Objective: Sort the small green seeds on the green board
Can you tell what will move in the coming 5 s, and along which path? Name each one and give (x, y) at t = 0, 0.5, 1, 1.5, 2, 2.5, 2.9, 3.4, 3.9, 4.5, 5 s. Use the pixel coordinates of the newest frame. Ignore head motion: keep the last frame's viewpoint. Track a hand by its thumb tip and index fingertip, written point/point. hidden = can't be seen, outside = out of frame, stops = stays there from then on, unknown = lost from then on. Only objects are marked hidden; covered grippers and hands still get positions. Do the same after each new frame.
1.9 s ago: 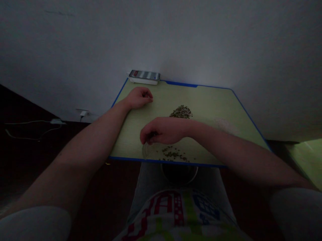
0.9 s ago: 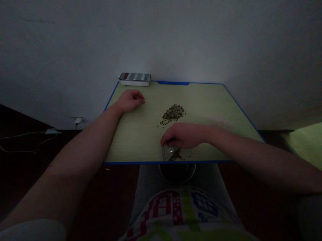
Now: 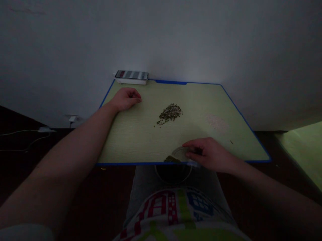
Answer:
clear plastic protractor: (184, 157) (170, 146) (176, 155) (181, 147) (166, 157) (174, 153) (135, 142) (171, 133) (208, 122) (190, 123) (186, 115)
right hand: (188, 154)/(182, 152) (171, 143)/(164, 140) (178, 152)/(171, 152) (181, 143)/(174, 140) (166, 153)/(156, 154) (181, 154)/(174, 149) (131, 155)/(129, 153) (172, 144)/(165, 136) (204, 131)/(199, 123) (190, 132)/(182, 125) (185, 116)/(182, 114)

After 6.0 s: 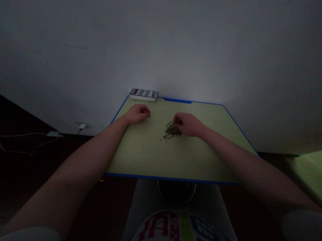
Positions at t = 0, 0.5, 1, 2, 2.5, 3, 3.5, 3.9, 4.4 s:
clear plastic protractor: (173, 127) (169, 133) (168, 137) (169, 140) (186, 135) (189, 143) (194, 154) (191, 155) (183, 152)
small batch of green seeds: (171, 134) (170, 138) (170, 145) (169, 148) stops
right hand: (177, 125)/(174, 123) (173, 131)/(170, 129) (173, 134)/(170, 132) (172, 138)/(170, 135) (187, 134)/(186, 131) (191, 142)/(188, 137) (197, 152)/(191, 146) (193, 152)/(187, 146) (185, 150)/(178, 144)

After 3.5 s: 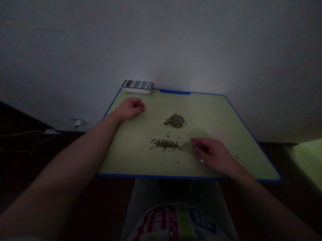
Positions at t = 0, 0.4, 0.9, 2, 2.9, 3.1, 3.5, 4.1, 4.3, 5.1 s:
clear plastic protractor: (192, 150) (189, 150) (181, 148) (175, 147) (166, 145) (159, 145) (163, 152) (153, 125) (148, 130) (139, 158)
small batch of green seeds: (166, 145) (166, 145) (166, 144) (164, 144) (160, 144) (159, 144) (161, 145) (165, 145) stops
right hand: (195, 148)/(189, 141) (191, 148)/(184, 141) (182, 145)/(176, 139) (178, 146)/(170, 142) (167, 141)/(160, 136) (163, 140)/(154, 139) (167, 147)/(155, 147) (155, 123)/(149, 119) (151, 126)/(144, 123) (141, 150)/(130, 155)

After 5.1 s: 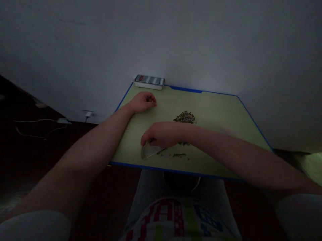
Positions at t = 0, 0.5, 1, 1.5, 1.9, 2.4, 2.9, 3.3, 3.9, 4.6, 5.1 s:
clear plastic protractor: (150, 151) (163, 156) (170, 153) (153, 162) (171, 164) (181, 158) (201, 142) (193, 153) (207, 148) (201, 146) (201, 146)
right hand: (152, 143)/(142, 147) (164, 148)/(154, 153) (175, 146)/(164, 150) (154, 156)/(144, 168) (172, 156)/(161, 169) (185, 151)/(174, 154) (207, 141)/(197, 137) (199, 150)/(188, 145) (208, 143)/(202, 138) (207, 145)/(200, 139) (206, 144)/(199, 138)

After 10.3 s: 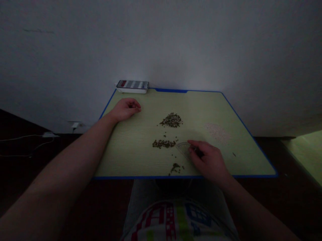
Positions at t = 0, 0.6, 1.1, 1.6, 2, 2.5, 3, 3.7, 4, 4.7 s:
clear plastic protractor: (186, 149) (188, 148) (187, 146) (209, 135) (191, 138) (182, 141) (189, 146) (193, 144) (186, 141) (184, 143)
right hand: (191, 149)/(185, 143) (194, 147)/(190, 141) (192, 145)/(188, 138) (214, 135)/(212, 130) (195, 137)/(190, 131) (187, 137)/(179, 134) (194, 143)/(187, 138) (198, 143)/(193, 137) (192, 140)/(185, 135) (191, 141)/(183, 137)

